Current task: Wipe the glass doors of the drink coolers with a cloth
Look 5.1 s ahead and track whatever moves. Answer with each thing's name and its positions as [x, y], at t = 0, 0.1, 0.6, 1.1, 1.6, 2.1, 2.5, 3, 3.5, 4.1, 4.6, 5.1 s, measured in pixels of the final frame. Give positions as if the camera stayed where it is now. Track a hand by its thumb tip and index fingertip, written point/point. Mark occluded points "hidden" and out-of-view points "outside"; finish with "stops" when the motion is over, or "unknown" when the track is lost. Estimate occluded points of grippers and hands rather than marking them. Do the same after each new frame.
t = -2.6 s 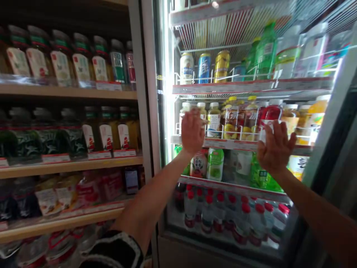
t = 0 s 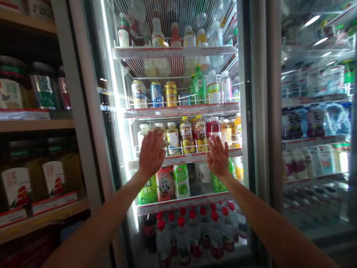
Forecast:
brownish cleaning cloth: [158, 138] [176, 146] [167, 143] [235, 107] [229, 90] [226, 88] [148, 105] [116, 104] [231, 99] [241, 109] [195, 128] [177, 140]
left hand: [162, 149]/[159, 133] [178, 156]/[178, 140] [148, 152]/[136, 134] [144, 150]/[136, 135] [128, 127]/[119, 114] [130, 128]/[119, 114] [128, 130]/[115, 117] [111, 139]/[103, 125] [135, 144]/[127, 131] [136, 145]/[125, 129] [143, 152]/[131, 136] [148, 155]/[135, 141]
right hand: [208, 152]/[207, 139] [207, 153]/[207, 139] [160, 156]/[158, 142] [221, 115]/[227, 101] [219, 94]/[222, 82] [212, 93]/[215, 81] [153, 115]/[144, 104] [120, 117]/[109, 105] [217, 101]/[221, 89] [229, 113]/[231, 102] [193, 140]/[188, 130] [181, 149]/[175, 139]

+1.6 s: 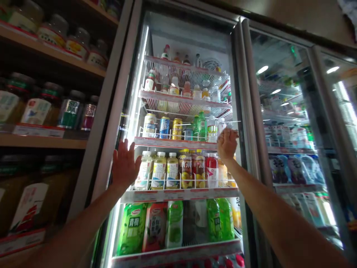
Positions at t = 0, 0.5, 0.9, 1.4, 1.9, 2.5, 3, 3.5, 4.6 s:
brownish cleaning cloth: [229, 136] [227, 134] [162, 138] [135, 133] [231, 143] [239, 152] [200, 163] [182, 174] [193, 194]
left hand: [140, 155]/[134, 142] [141, 156]/[134, 142] [138, 158]/[130, 144] [120, 165]/[117, 150] [141, 173]/[137, 159] [143, 174]/[136, 157] [147, 183]/[140, 165] [151, 187]/[143, 170] [168, 207]/[169, 191]
right hand: [221, 137]/[223, 128] [216, 136]/[218, 127] [165, 147]/[159, 136] [135, 145]/[128, 133] [220, 143]/[223, 134] [229, 154]/[231, 145] [197, 176]/[193, 164] [185, 184]/[181, 172] [194, 207]/[190, 193]

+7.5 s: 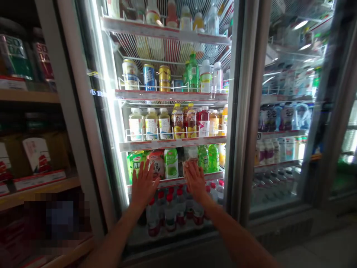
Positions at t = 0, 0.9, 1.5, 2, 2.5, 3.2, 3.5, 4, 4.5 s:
brownish cleaning cloth: [191, 167] [187, 156] [150, 181] [127, 184] [137, 187] [174, 170] [187, 152] [195, 157] [205, 170]
left hand: [158, 176]/[154, 162] [135, 181]/[130, 167] [121, 190]/[119, 176] [109, 196]/[107, 179] [107, 197]/[105, 180] [153, 181]/[153, 166] [160, 177]/[160, 162] [171, 172]/[170, 157] [179, 169]/[178, 154]
right hand: [191, 175]/[188, 165] [182, 165]/[180, 154] [155, 187]/[143, 179] [132, 189]/[117, 183] [142, 195]/[130, 189] [174, 178]/[168, 169] [183, 167]/[180, 157] [192, 167]/[189, 157] [201, 171]/[198, 161]

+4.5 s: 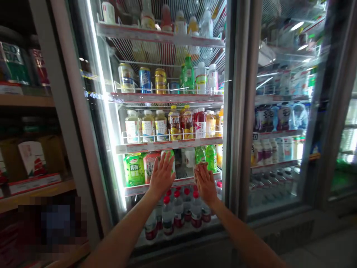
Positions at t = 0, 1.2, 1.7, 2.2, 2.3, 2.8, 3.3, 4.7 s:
brownish cleaning cloth: [201, 170] [227, 143] [219, 148] [183, 159] [176, 171] [161, 152] [151, 143] [158, 141]
left hand: [174, 170]/[173, 156] [177, 170]/[175, 156] [162, 170]/[161, 155] [152, 176]/[150, 161] [149, 176]/[147, 160] [131, 178]/[130, 163] [118, 178]/[117, 162] [123, 171]/[120, 155]
right hand: [197, 172]/[194, 162] [220, 153]/[222, 142] [210, 159]/[213, 148] [181, 169]/[176, 159] [177, 175]/[168, 166] [162, 164]/[153, 155] [149, 163]/[141, 151] [158, 148]/[153, 139]

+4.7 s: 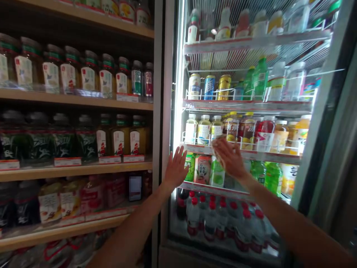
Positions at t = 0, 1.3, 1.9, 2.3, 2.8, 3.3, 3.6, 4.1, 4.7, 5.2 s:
brownish cleaning cloth: [220, 145] [256, 138] [301, 133] [269, 133] [297, 128] [238, 132] [243, 132] [208, 117] [221, 128] [240, 134]
right hand: [220, 152]/[216, 142] [258, 147]/[255, 136] [285, 139]/[294, 126] [265, 141]/[264, 129] [279, 135]/[285, 123] [230, 144]/[238, 129] [249, 148]/[266, 130] [264, 141]/[279, 127] stops

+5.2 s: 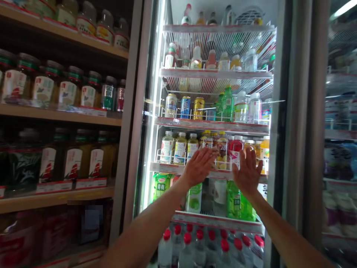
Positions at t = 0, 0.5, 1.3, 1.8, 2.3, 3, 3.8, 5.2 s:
brownish cleaning cloth: [210, 156] [192, 146] [199, 152] [202, 153] [198, 151] [180, 138] [164, 139] [194, 137]
left hand: [205, 164]/[210, 152] [193, 155]/[194, 142] [196, 159]/[199, 147] [197, 159]/[201, 148] [196, 158]/[201, 146] [190, 150]/[187, 137] [173, 148]/[170, 136] [200, 148]/[203, 136]

